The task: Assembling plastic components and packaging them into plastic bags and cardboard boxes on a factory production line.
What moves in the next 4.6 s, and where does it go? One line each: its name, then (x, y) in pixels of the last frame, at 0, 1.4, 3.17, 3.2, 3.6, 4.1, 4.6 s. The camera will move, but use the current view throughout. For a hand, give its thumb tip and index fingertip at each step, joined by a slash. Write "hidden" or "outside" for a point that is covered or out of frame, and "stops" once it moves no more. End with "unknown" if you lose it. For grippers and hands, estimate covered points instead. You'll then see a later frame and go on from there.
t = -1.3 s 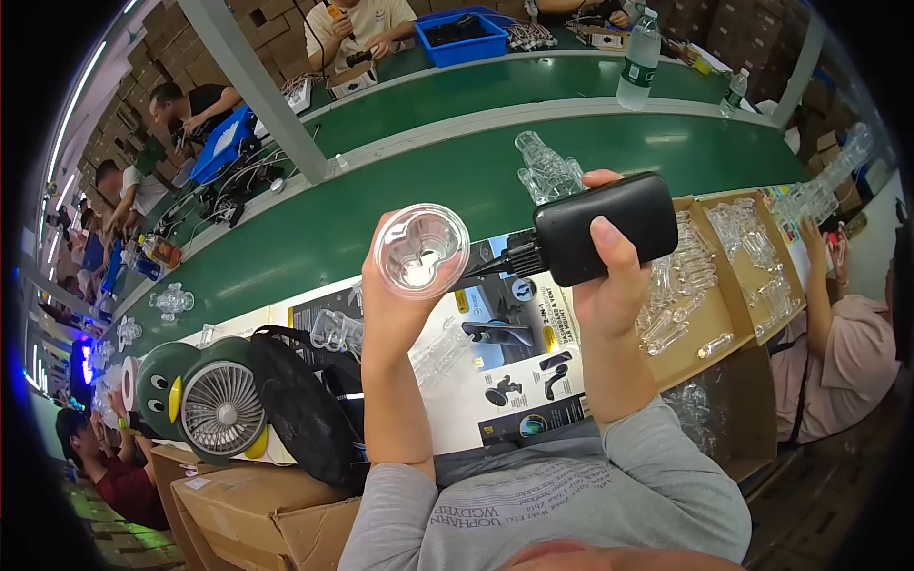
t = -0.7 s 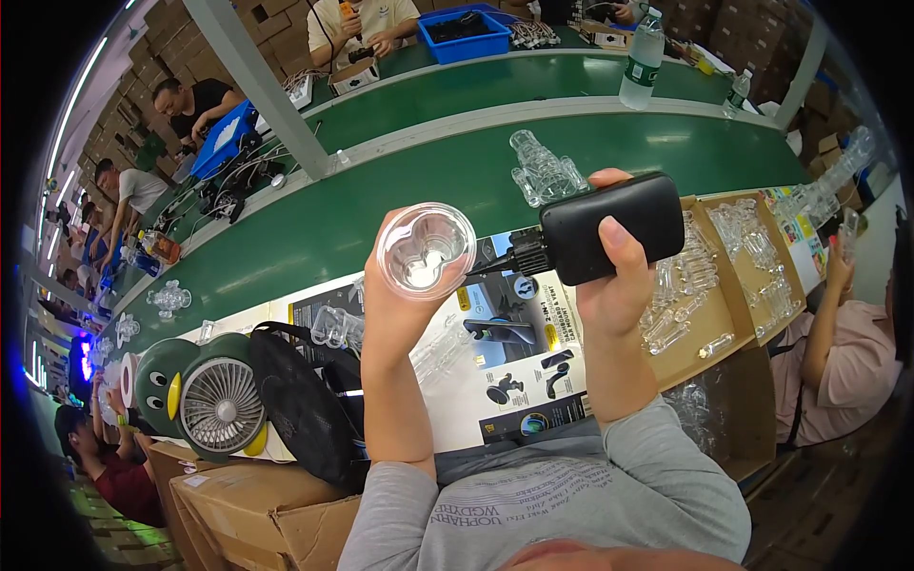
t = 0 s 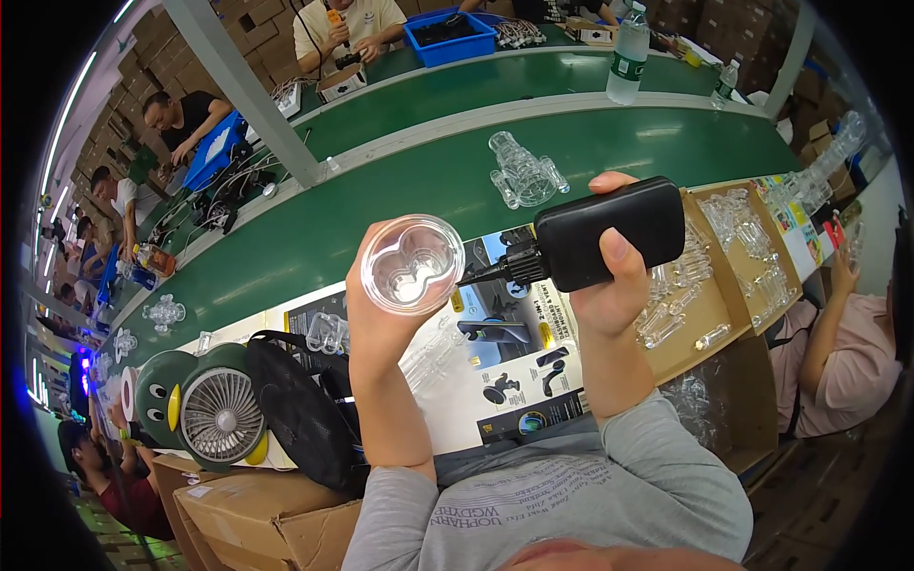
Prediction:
black glue bottle: (601, 236) (611, 220) (592, 222) (591, 222) (578, 222) (579, 230) (577, 236)
clear plastic figure legs with round rim: (414, 264) (409, 266) (420, 352) (421, 354) (434, 378) (446, 387) (455, 390)
left hand: (457, 278)/(425, 227) (421, 295)/(374, 222) (397, 316)/(398, 296) (399, 316)/(401, 298) (411, 345)/(416, 326) (429, 352)/(431, 341) (441, 354)/(442, 346)
right hand: (606, 241)/(604, 181) (613, 213)/(610, 167) (594, 213)/(576, 167) (593, 213)/(575, 167) (579, 215)/(555, 172) (581, 226)/(556, 177) (578, 235)/(557, 179)

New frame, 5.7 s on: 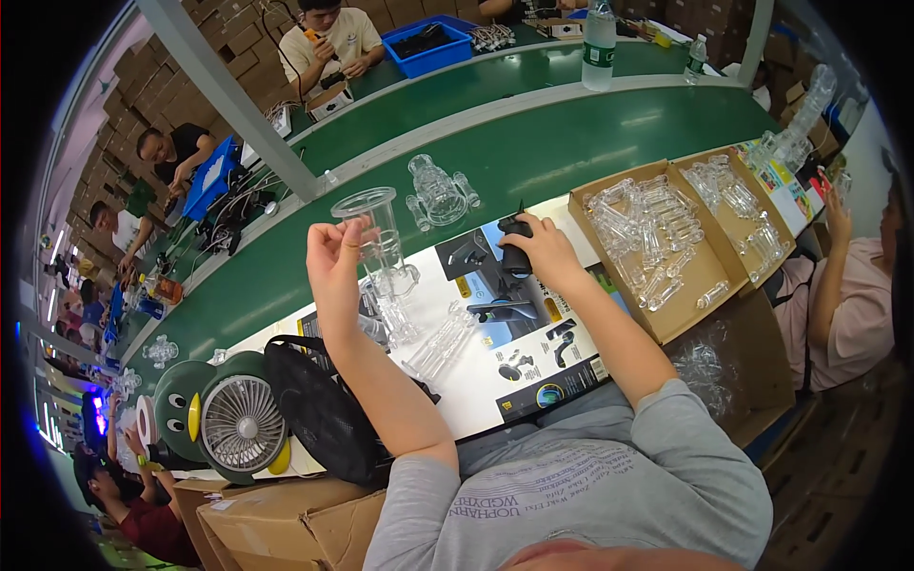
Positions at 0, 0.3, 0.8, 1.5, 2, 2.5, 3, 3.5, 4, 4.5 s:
clear plastic figure legs with round rim: (380, 246) (423, 252) (449, 216) (453, 240) (442, 302) (443, 297) (462, 321) (465, 324) (464, 319) (448, 302)
clear plastic figure torso with arms: (438, 193) (438, 193) (438, 193) (427, 181) (406, 226) (318, 289) (347, 293) (353, 296) (354, 291) (366, 282)
left hand: (353, 221)/(344, 238) (405, 215)/(385, 225) (378, 220)/(361, 221) (350, 218)/(318, 211) (338, 217)/(330, 208) (239, 292)/(244, 270) (259, 283)/(271, 231) (263, 286)/(279, 224) (273, 272)/(287, 219) (303, 252)/(290, 219)
right hand: (529, 254)/(508, 242) (436, 267)/(428, 209) (439, 207)/(438, 208) (447, 219)/(445, 204) (453, 306)/(445, 272) (447, 318)/(432, 289) (443, 319)/(434, 315) (444, 325)/(436, 322) (444, 322)/(437, 316) (443, 334)/(439, 284)

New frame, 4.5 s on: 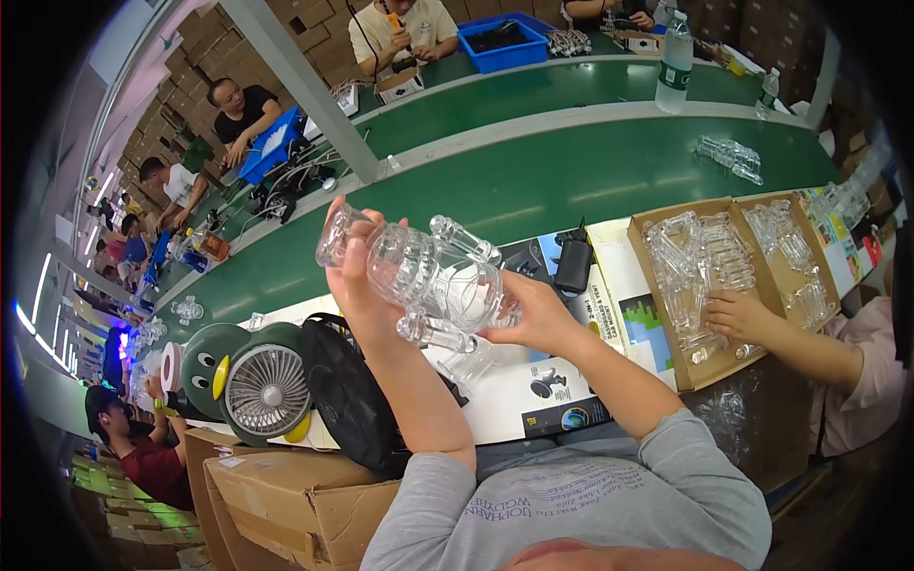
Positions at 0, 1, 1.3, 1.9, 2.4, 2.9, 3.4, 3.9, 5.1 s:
clear plastic figure legs with round rim: (493, 305) (499, 312) (498, 310) (507, 316) (430, 284) (303, 266) (354, 216) (390, 220) (362, 224)
clear plastic figure torso with arms: (414, 271) (401, 295) (392, 296) (389, 317) (351, 316) (397, 255) (428, 206) (464, 199) (441, 215)
clear plastic figure legs with round rim: (468, 364) (468, 364) (468, 364) (468, 364) (468, 364) (468, 364) (468, 364) (468, 364) (486, 314)
left hand: (355, 240)/(345, 202) (369, 291)/(362, 231) (334, 290)/(327, 241) (319, 337)/(312, 261) (426, 313)/(335, 253) (495, 244)/(515, 198) (435, 232)/(396, 185) (439, 238)/(407, 194) (416, 238)/(398, 198)
right hand: (483, 337)/(487, 286) (501, 337)/(500, 287) (500, 331)/(496, 275) (499, 332)/(494, 295) (509, 296)/(502, 246) (494, 275)/(508, 200) (496, 200)/(506, 178) (505, 185)/(512, 175) (524, 338)/(501, 301)

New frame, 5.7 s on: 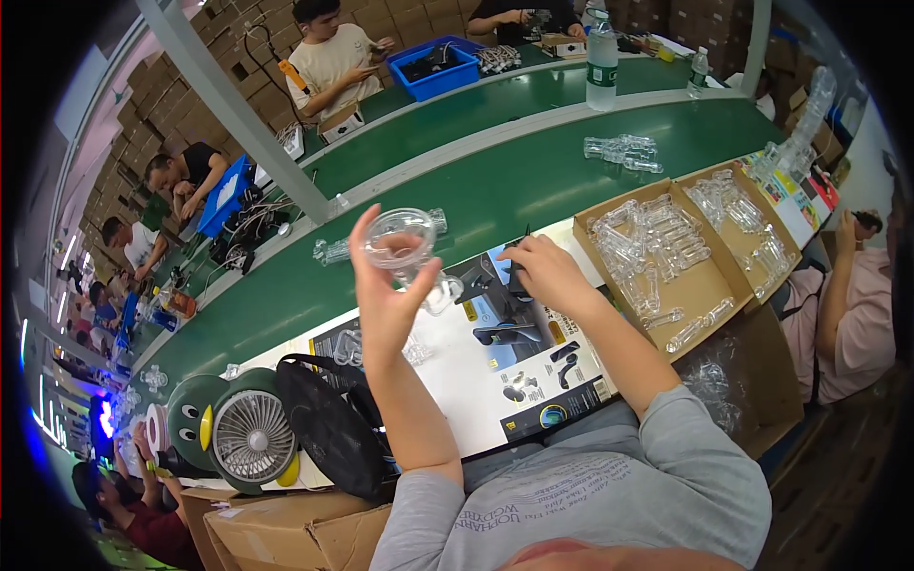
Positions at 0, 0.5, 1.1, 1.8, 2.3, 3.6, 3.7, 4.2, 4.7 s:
black glue bottle: (523, 271) (518, 268) (555, 159) (543, 222) (538, 225) (553, 230) (555, 229) (558, 220) (554, 215)
clear plastic figure legs with round rim: (408, 256) (387, 265) (375, 258) (390, 251) (393, 252) (400, 260) (399, 259) (399, 264) (398, 267)
left hand: (438, 263)/(379, 209) (420, 272)/(360, 215) (426, 264)/(377, 241) (430, 256)/(376, 230) (432, 256)/(377, 231) (440, 281)/(395, 231) (442, 278)/(394, 230) (451, 286)/(391, 241) (442, 288)/(391, 239)
right hand: (523, 273)/(501, 258) (533, 278)/(506, 263) (584, 170)/(574, 136) (564, 210)/(548, 175) (560, 213)/(542, 177) (573, 227)/(563, 179) (580, 222)/(566, 177) (586, 210)/(568, 168) (578, 205)/(560, 166)

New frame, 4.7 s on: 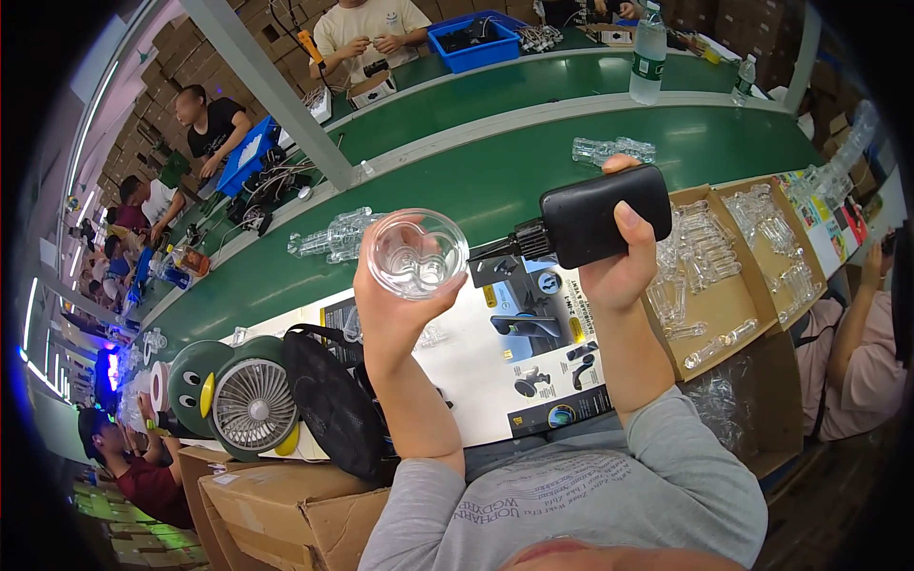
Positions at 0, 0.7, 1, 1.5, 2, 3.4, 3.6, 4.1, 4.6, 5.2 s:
black glue bottle: (598, 217) (597, 214) (598, 215) (599, 217) (599, 215) (623, 242) (624, 237) (623, 234) (606, 234) (465, 273)
clear plastic figure legs with round rim: (418, 254) (423, 254) (422, 254) (420, 251) (419, 248) (421, 257) (427, 260) (430, 265) (412, 269) (366, 244)
left hand: (465, 278)/(414, 219) (467, 284)/(418, 210) (462, 276)/(405, 213) (463, 274)/(411, 218) (446, 269)/(400, 222) (402, 273)/(409, 224) (406, 272)/(415, 225) (410, 276)/(420, 231) (391, 285)/(408, 235) (340, 232)/(338, 209)
right hand: (624, 209)/(608, 161) (625, 202)/(604, 159) (623, 204)/(603, 160) (626, 207)/(608, 161) (626, 206)/(605, 159) (647, 244)/(649, 184) (648, 236)/(646, 180) (646, 238)/(646, 178) (610, 244)/(628, 182) (483, 284)/(450, 279)

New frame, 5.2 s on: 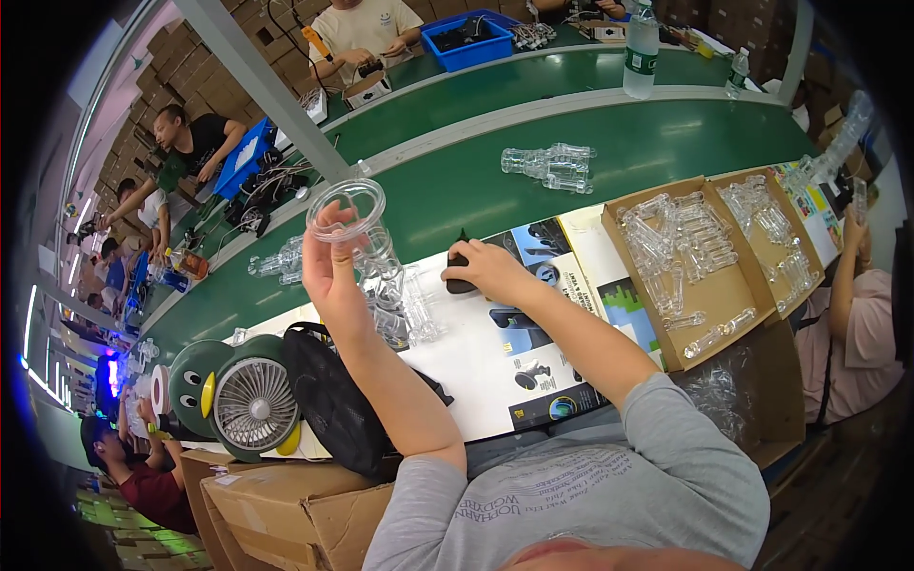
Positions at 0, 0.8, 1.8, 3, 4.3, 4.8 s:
clear plastic figure legs with round rim: (363, 240) (571, 171) (521, 175) (478, 281) (449, 297) (448, 302)
clear plastic figure torso with arms: (550, 167) (550, 167) (450, 163) (365, 282) (192, 420) (190, 395)
left hand: (337, 228)/(335, 206) (447, 204)/(423, 179) (415, 200)/(455, 202) (263, 327)/(278, 253) (272, 352)/(281, 279) (266, 349)/(280, 282)
right hand: (479, 280)/(446, 275) (556, 163)/(569, 154) (509, 193)/(506, 152) (502, 298)/(468, 246) (460, 318)/(446, 276) (467, 324)/(441, 281)

